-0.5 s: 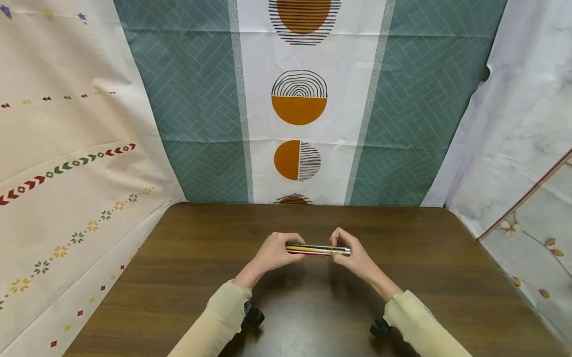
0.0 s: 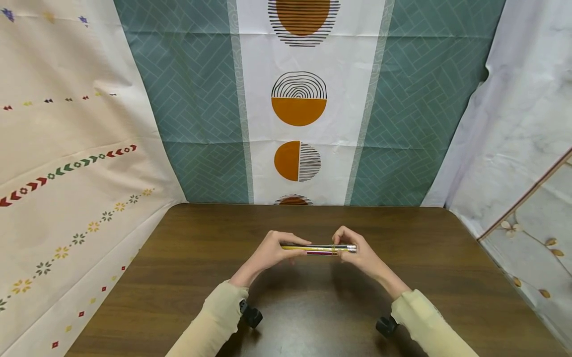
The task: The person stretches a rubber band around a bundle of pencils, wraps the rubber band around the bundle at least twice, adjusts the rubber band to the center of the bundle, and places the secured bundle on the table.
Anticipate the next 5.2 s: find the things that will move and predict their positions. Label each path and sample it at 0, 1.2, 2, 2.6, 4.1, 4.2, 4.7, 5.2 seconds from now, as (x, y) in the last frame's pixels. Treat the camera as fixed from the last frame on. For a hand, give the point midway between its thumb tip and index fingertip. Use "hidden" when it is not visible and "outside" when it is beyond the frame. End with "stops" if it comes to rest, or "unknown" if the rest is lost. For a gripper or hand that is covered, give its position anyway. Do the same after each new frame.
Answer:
bundle of colored pencils: (319, 249) (319, 253) (317, 253) (317, 255) (315, 253) (315, 253) (317, 241) (315, 236)
thin yellow rubber band: (334, 249) (325, 254) (330, 254) (329, 256) (323, 254) (322, 253) (318, 241) (315, 236)
left hand: (307, 250) (308, 254) (308, 254) (309, 257) (304, 255) (304, 255) (298, 242) (289, 236)
right hand: (334, 250) (321, 252) (330, 257) (330, 259) (323, 258) (320, 257) (335, 243) (339, 238)

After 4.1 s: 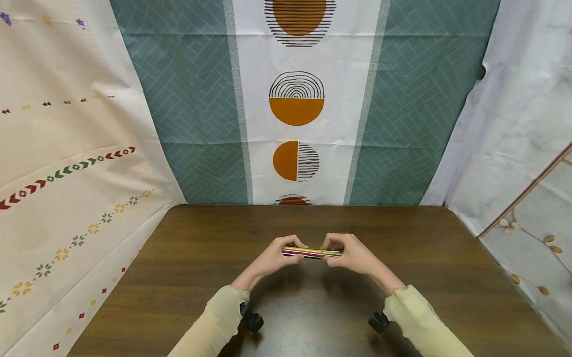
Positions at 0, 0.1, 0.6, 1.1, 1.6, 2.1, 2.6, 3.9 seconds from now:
bundle of colored pencils: (314, 253) (313, 253) (315, 241) (314, 236) (315, 231) (319, 237) stops
thin yellow rubber band: (322, 254) (320, 253) (316, 241) (314, 236) (315, 231) (319, 237) stops
left hand: (303, 255) (303, 255) (297, 241) (288, 236) stops
right hand: (322, 258) (319, 257) (333, 242) (337, 237) (340, 233) (344, 238) stops

